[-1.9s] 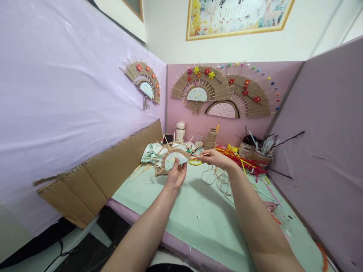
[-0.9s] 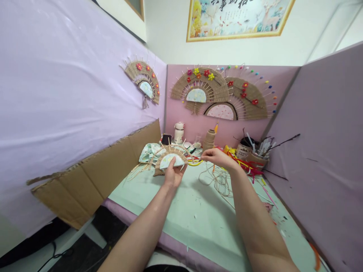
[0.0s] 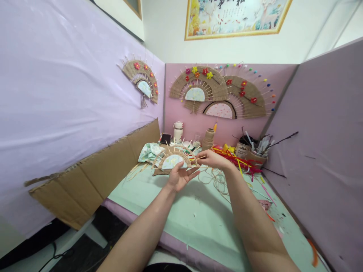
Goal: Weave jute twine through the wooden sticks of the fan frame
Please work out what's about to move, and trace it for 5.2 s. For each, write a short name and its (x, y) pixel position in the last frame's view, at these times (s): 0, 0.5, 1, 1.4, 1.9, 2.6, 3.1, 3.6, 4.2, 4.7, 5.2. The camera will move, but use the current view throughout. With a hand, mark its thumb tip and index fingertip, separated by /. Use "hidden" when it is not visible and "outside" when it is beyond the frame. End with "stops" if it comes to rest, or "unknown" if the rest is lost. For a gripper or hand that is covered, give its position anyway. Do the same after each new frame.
semicircular fan frame with wooden sticks: (175, 156) (176, 156) (181, 156) (183, 157) (185, 158) (187, 159) (187, 159) (191, 161) (193, 165) (194, 170) (197, 174)
loose jute twine: (217, 179) (220, 178) (221, 180) (222, 179) (221, 179) (222, 180) (222, 179) (224, 177) (224, 177) (225, 176) (226, 175)
left hand: (185, 161)/(192, 158) (186, 163)/(195, 161) (190, 167)/(200, 168) (191, 169)/(201, 172) (189, 173)/(201, 169) (188, 175)/(201, 168) (189, 175)/(201, 167) (191, 178)/(203, 171) (190, 183)/(204, 175) (191, 185)/(206, 182) (193, 183)/(205, 188)
right hand: (197, 162)/(194, 164) (201, 158)/(203, 160) (208, 157)/(212, 159) (212, 158)/(214, 161) (207, 164)/(208, 166) (204, 165)/(207, 168) (208, 161)/(210, 163) (217, 154)/(220, 156) (209, 158)/(211, 158) (213, 161)/(212, 161) (220, 157)/(222, 159)

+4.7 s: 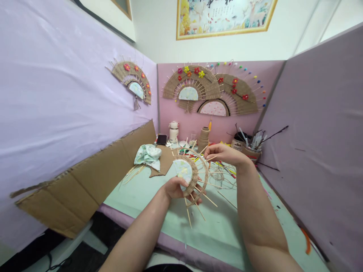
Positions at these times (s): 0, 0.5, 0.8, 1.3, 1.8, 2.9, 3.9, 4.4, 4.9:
semicircular fan frame with wooden sticks: (189, 169) (193, 173) (194, 180) (188, 176) (184, 167) (187, 187) (190, 191) (191, 191) (189, 197)
loose jute twine: (219, 174) (220, 173) (222, 172) (217, 172) (209, 172) (217, 173) (217, 176) (217, 180) (215, 176)
left hand: (186, 185)/(201, 181) (188, 183)/(201, 186) (187, 189)/(201, 193) (181, 184)/(194, 186) (182, 177)/(194, 175) (188, 167)/(189, 167) (191, 170)/(193, 169) (187, 166)/(193, 167) (194, 173)/(198, 166)
right hand: (206, 159)/(207, 160) (213, 156)/(215, 157) (214, 155)/(214, 155) (199, 154)/(198, 155) (192, 146)/(188, 147) (205, 155)/(207, 156) (200, 160)/(202, 162) (194, 162)/(197, 165) (196, 162)/(195, 163)

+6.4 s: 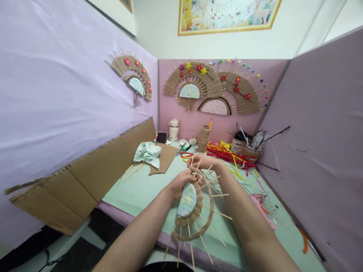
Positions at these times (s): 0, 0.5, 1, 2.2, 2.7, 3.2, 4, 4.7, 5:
semicircular fan frame with wooden sticks: (193, 206) (197, 197) (199, 206) (199, 206) (193, 197) (195, 195) (197, 191) (196, 188) (194, 183)
loose jute twine: (213, 180) (217, 178) (216, 179) (218, 175) (215, 173) (212, 176) (216, 175) stops
left hand: (197, 180)/(200, 174) (196, 171)/(193, 164) (189, 165)/(190, 165) (194, 169)/(194, 173) (185, 162)/(183, 169) unknown
right hand: (189, 168)/(189, 167) (196, 164)/(195, 166) (197, 165)/(195, 167) (202, 160)/(203, 162) (201, 158)/(201, 160) (191, 158)/(195, 166) (196, 154)/(198, 162) (202, 147)/(204, 154) (202, 147)/(203, 155)

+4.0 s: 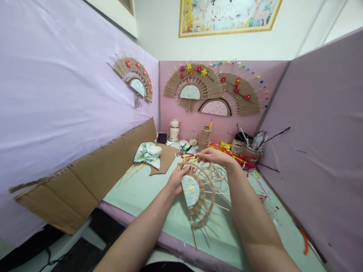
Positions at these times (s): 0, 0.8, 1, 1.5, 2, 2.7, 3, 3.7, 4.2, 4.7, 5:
semicircular fan frame with wooden sticks: (197, 191) (197, 188) (195, 184) (193, 181) (192, 176) (190, 173) (188, 170) (182, 164) (178, 161) (174, 160) (173, 159)
loose jute twine: (217, 175) (217, 173) (217, 173) (216, 175) (216, 173) (215, 171) stops
left hand: (191, 166)/(190, 159) (188, 165)/(187, 158) (183, 162)/(183, 156) (180, 161)/(180, 155) (184, 165)/(187, 156) (184, 165)/(184, 156) (182, 164)/(182, 156) (175, 160)/(175, 153) (182, 164)/(184, 154) (179, 161)/(180, 153) (177, 160)/(177, 152)
right hand: (197, 155)/(198, 163) (203, 148)/(205, 155) (203, 148)/(203, 156) (198, 153)/(200, 159) (201, 149)/(206, 155) (203, 146)/(206, 155) (204, 144)/(205, 151) (196, 152)/(198, 159) (198, 148)/(197, 156) (203, 145)/(207, 152) (203, 147)/(206, 154)

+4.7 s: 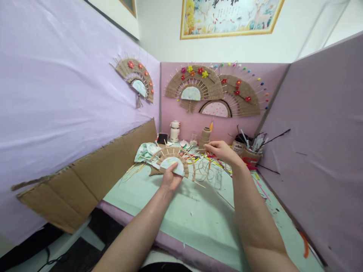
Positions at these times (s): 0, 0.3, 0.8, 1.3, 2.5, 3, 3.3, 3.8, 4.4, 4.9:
semicircular fan frame with wooden sticks: (175, 160) (173, 159) (172, 158) (169, 157) (161, 156) (158, 156) (158, 156) (159, 155) stops
loose jute twine: (211, 171) (212, 171) (210, 174) (206, 176) (204, 176) (204, 177) (206, 176) (198, 181) (213, 180) (197, 179)
left hand: (179, 162)/(180, 153) (177, 161)/(177, 152) (176, 160)/(176, 152) (173, 160)/(174, 152) (177, 160)/(176, 153) (174, 158)/(172, 152) (172, 157)/(172, 152) (173, 157)/(173, 154) (173, 158)/(174, 156) (176, 158)/(177, 157)
right hand: (204, 146)/(208, 153) (204, 148)/(206, 155) (198, 159)/(194, 159) (191, 162)/(188, 165) (186, 160)/(183, 163) (189, 161)/(186, 164) (193, 163)/(191, 165) (197, 167)/(192, 168) (187, 175)/(183, 175) (194, 169)/(192, 171)

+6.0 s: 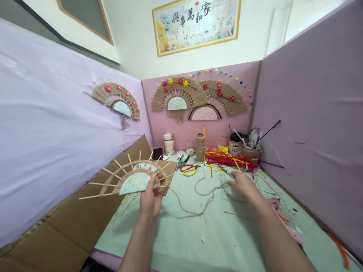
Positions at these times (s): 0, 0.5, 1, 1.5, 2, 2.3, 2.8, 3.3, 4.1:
semicircular fan frame with wooden sticks: (137, 174) (160, 163) (158, 171) (165, 172) (172, 172) (174, 174) (174, 174) (179, 174) (183, 174)
loose jute twine: (211, 195) (239, 189) (233, 191) (238, 195) (239, 195) (241, 196) (212, 195) (215, 196) hidden
left hand: (156, 175)/(152, 168) (179, 167)/(180, 166) (175, 171)/(175, 170) (182, 174)/(182, 174) (186, 177)/(188, 173) (188, 178)/(192, 172) (190, 181)/(194, 176) (194, 185)/(198, 179) (195, 193)/(202, 186)
right hand: (230, 179)/(230, 175) (198, 180)/(195, 176) (197, 185)/(196, 191) (201, 183)/(199, 186) (201, 182)/(203, 186) (201, 182)/(202, 185) (208, 177)/(209, 181) (208, 177)/(208, 180) unknown

